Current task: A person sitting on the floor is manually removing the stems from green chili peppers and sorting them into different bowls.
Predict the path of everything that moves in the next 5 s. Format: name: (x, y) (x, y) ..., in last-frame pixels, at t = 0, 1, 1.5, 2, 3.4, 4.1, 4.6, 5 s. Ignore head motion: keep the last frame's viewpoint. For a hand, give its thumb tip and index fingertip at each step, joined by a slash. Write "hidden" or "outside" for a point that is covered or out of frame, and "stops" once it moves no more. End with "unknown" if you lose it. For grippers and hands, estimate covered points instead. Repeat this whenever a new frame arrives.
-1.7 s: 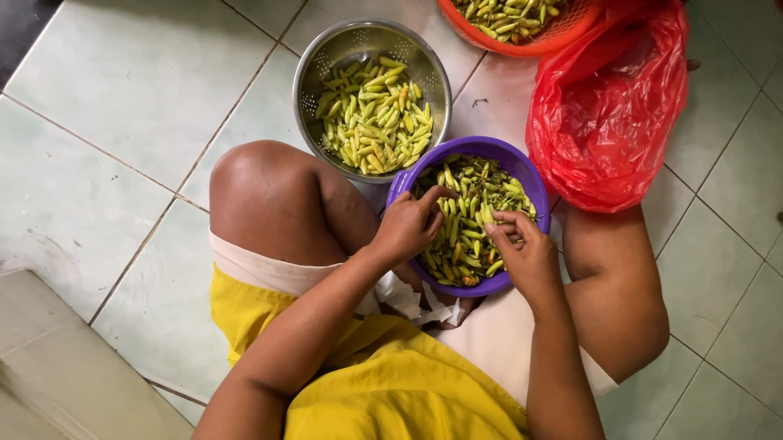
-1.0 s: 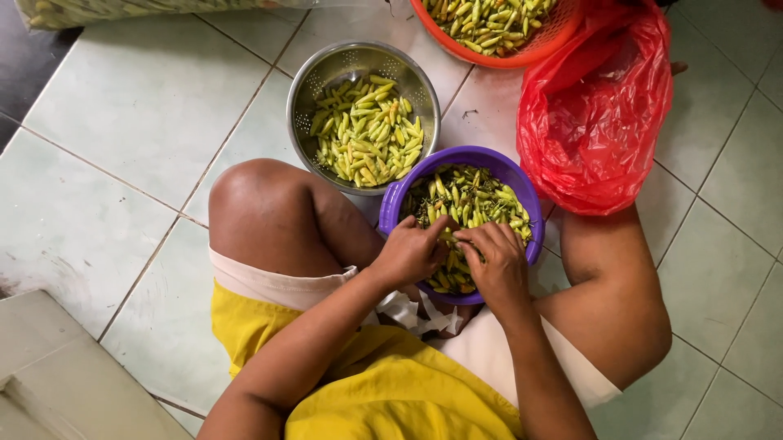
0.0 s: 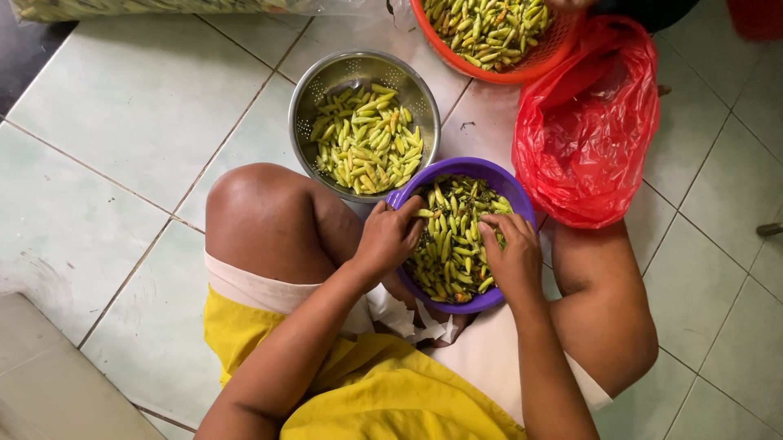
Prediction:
green chili pepper: (423, 213) (407, 192) hidden hidden hidden hidden hidden hidden
green chili pepper: hidden hidden (477, 231) (456, 239) hidden hidden hidden hidden
green chili pepper: hidden hidden hidden hidden (460, 257) (460, 250) (419, 199) (398, 187)
left hand: (421, 218)/(424, 218) (402, 199)/(408, 197) (390, 187)/(381, 151) (456, 242)/(458, 236) (448, 261)/(457, 250) (452, 255)/(454, 244) (422, 206)/(416, 197) (402, 192)/(399, 184)
right hand: (482, 227)/(483, 219) (483, 235)/(489, 220) (489, 237)/(491, 227) (470, 236)/(471, 229) (467, 264)/(471, 262) (475, 251)/(467, 248) (497, 221)/(509, 194) (468, 253)/(474, 239)

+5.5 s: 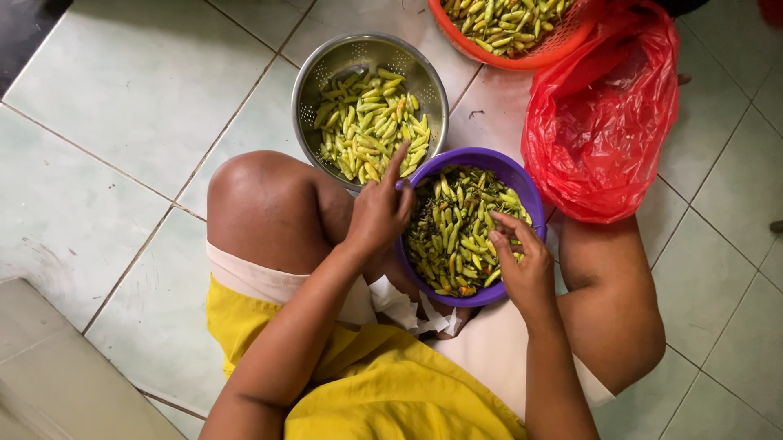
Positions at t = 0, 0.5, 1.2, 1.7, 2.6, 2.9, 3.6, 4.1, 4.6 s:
green chili pepper: hidden (464, 229) (457, 224) (419, 170) hidden hidden hidden hidden hidden
green chili pepper: hidden hidden hidden hidden (454, 208) (445, 207) (419, 182) hidden hidden
left hand: (407, 181)/(402, 140) (453, 230)/(462, 222) (459, 227)/(463, 225) (417, 176)/(424, 162) (452, 214)/(456, 195) (450, 211)/(448, 202) (431, 190)/(428, 177) (406, 173)/(397, 133) (446, 203)/(446, 180)
right hand: (493, 234)/(491, 216) (471, 237)/(471, 229) (486, 243)/(483, 244) (448, 250)/(464, 234) (467, 219)/(467, 207) (462, 220)/(465, 217) (453, 206)/(452, 197) (482, 214)/(485, 205) (493, 217)/(498, 208)

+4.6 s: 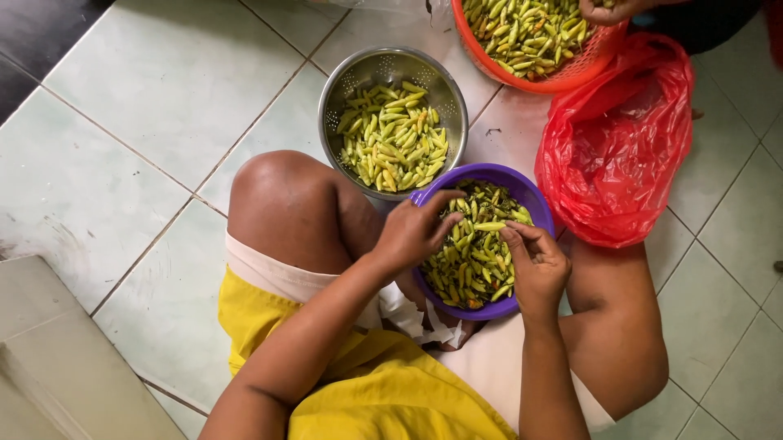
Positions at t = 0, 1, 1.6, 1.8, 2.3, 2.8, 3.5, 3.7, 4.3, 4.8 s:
green chili pepper: (489, 226) (443, 193) hidden hidden hidden hidden hidden hidden hidden hidden
green chili pepper: hidden hidden (500, 235) (484, 243) (469, 233) (473, 234) hidden hidden hidden hidden
green chili pepper: hidden hidden hidden hidden hidden hidden hidden (481, 232) (469, 231) (451, 188)
left hand: (461, 214)/(461, 192) (452, 199)/(451, 186) (420, 182)/(419, 143) (463, 220)/(470, 191) (476, 235)/(482, 231) (478, 234)/(485, 236) (421, 169)/(431, 155) (420, 168)/(427, 146) (473, 234)/(482, 224) (452, 196)/(456, 190)
right hand: (506, 229)/(511, 222) (503, 234)/(522, 213) (502, 241)/(500, 231) (485, 248)/(474, 240) (482, 247)/(474, 253) (486, 248)/(486, 252) (463, 242)/(463, 234) (481, 234)/(483, 228) (479, 243)/(475, 231) (477, 239)/(467, 239)

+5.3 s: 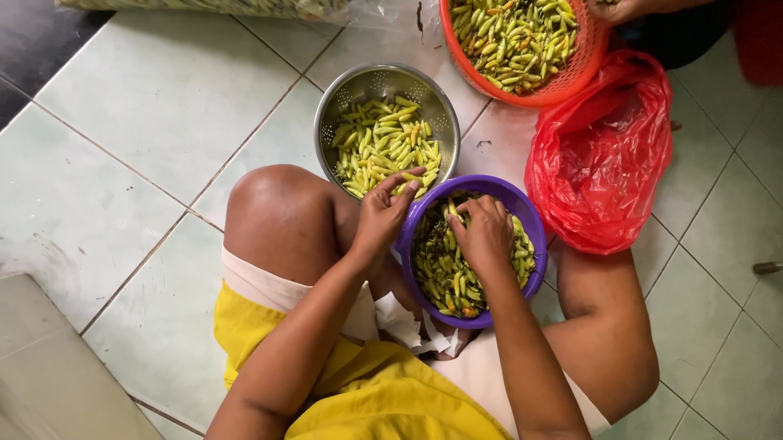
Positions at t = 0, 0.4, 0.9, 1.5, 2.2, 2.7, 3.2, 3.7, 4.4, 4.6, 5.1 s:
green chili pepper: (453, 210) (481, 230) (466, 228) (418, 186) hidden hidden hidden hidden hidden hidden hidden
green chili pepper: hidden hidden hidden hidden (482, 235) (455, 237) (449, 221) hidden hidden hidden hidden
green chili pepper: hidden hidden hidden hidden hidden hidden hidden hidden (468, 238) (464, 238) (433, 199)
left hand: (418, 185)/(423, 169) (424, 194)/(427, 168) (468, 237)/(475, 228) (415, 186)/(427, 183) (441, 211)/(437, 177) (467, 238)/(474, 229) (448, 218)/(457, 212) (410, 189)/(425, 174) (463, 236)/(473, 230) (467, 247)/(477, 234) (435, 201)/(445, 200)
right hand: (450, 218)/(462, 212) (487, 241)/(483, 228) (471, 244)/(461, 250) (470, 217)/(452, 208) (484, 241)/(479, 225) (462, 252)/(459, 251) (489, 252)/(483, 247) (446, 250)/(452, 242) (473, 248)/(473, 241) (467, 247)/(461, 249) (481, 246)/(475, 244)

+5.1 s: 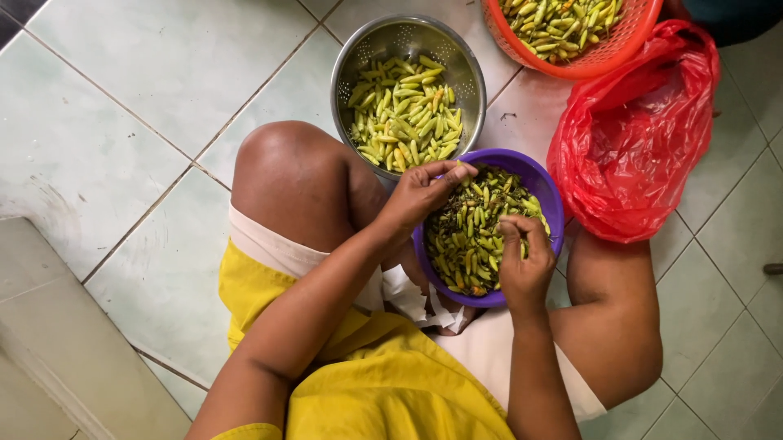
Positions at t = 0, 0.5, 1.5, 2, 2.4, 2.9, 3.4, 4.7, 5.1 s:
green chili pepper: hidden hidden (494, 209) (480, 203) (471, 179) (467, 173) (468, 175) hidden hidden
left hand: (466, 169)/(475, 170) (440, 150)/(452, 135) (492, 210)/(490, 202) (484, 203)/(482, 207) (469, 177)/(467, 180) (464, 169)/(463, 174) (463, 172)/(464, 176) (447, 159)/(459, 165) (450, 164)/(464, 170)
right hand: (509, 223)/(502, 220) (468, 211)/(468, 207) (512, 209)/(516, 207) (538, 219)/(546, 210) (497, 223)/(503, 220) (508, 236)/(513, 229) (497, 184)/(500, 163) (512, 227)/(525, 205) (533, 242)/(549, 216)

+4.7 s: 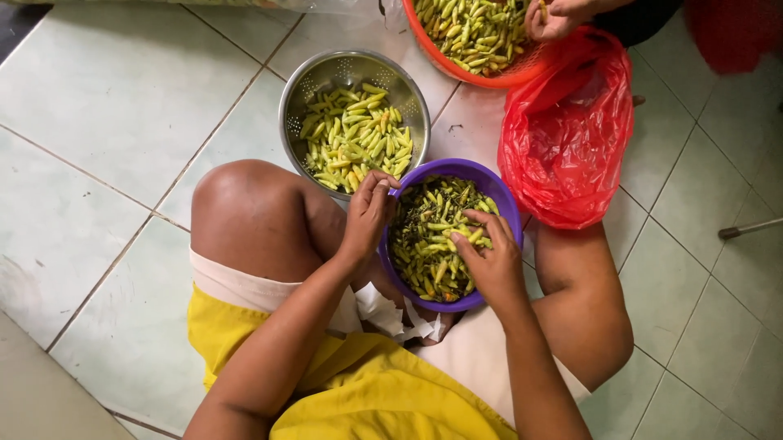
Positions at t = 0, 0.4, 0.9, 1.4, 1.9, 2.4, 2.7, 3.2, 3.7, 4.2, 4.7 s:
green chili pepper: hidden (487, 237) (466, 234) (439, 217) (419, 202) (424, 212) (426, 218) hidden hidden hidden hidden
green chili pepper: hidden hidden hidden hidden hidden (482, 241) (438, 221) (429, 219) (406, 191) hidden hidden
left hand: (386, 182)/(399, 185) (390, 186)/(404, 189) (414, 209)/(426, 205) (436, 228)/(441, 223) (421, 209)/(435, 212) (424, 217)/(439, 220) (427, 221)/(444, 218) (422, 215)/(439, 219) (396, 190)/(416, 182) (392, 187)/(394, 159) (429, 218)/(441, 199)
right hand: (457, 234)/(466, 212) (480, 245)/(492, 219) (464, 246)/(462, 229) (443, 230)/(446, 233) (481, 225)/(482, 201) (469, 243)/(471, 236) (439, 237)/(441, 234) (432, 236)/(432, 239) (445, 238)/(433, 227) (447, 234)/(445, 218) (443, 220)/(436, 227)

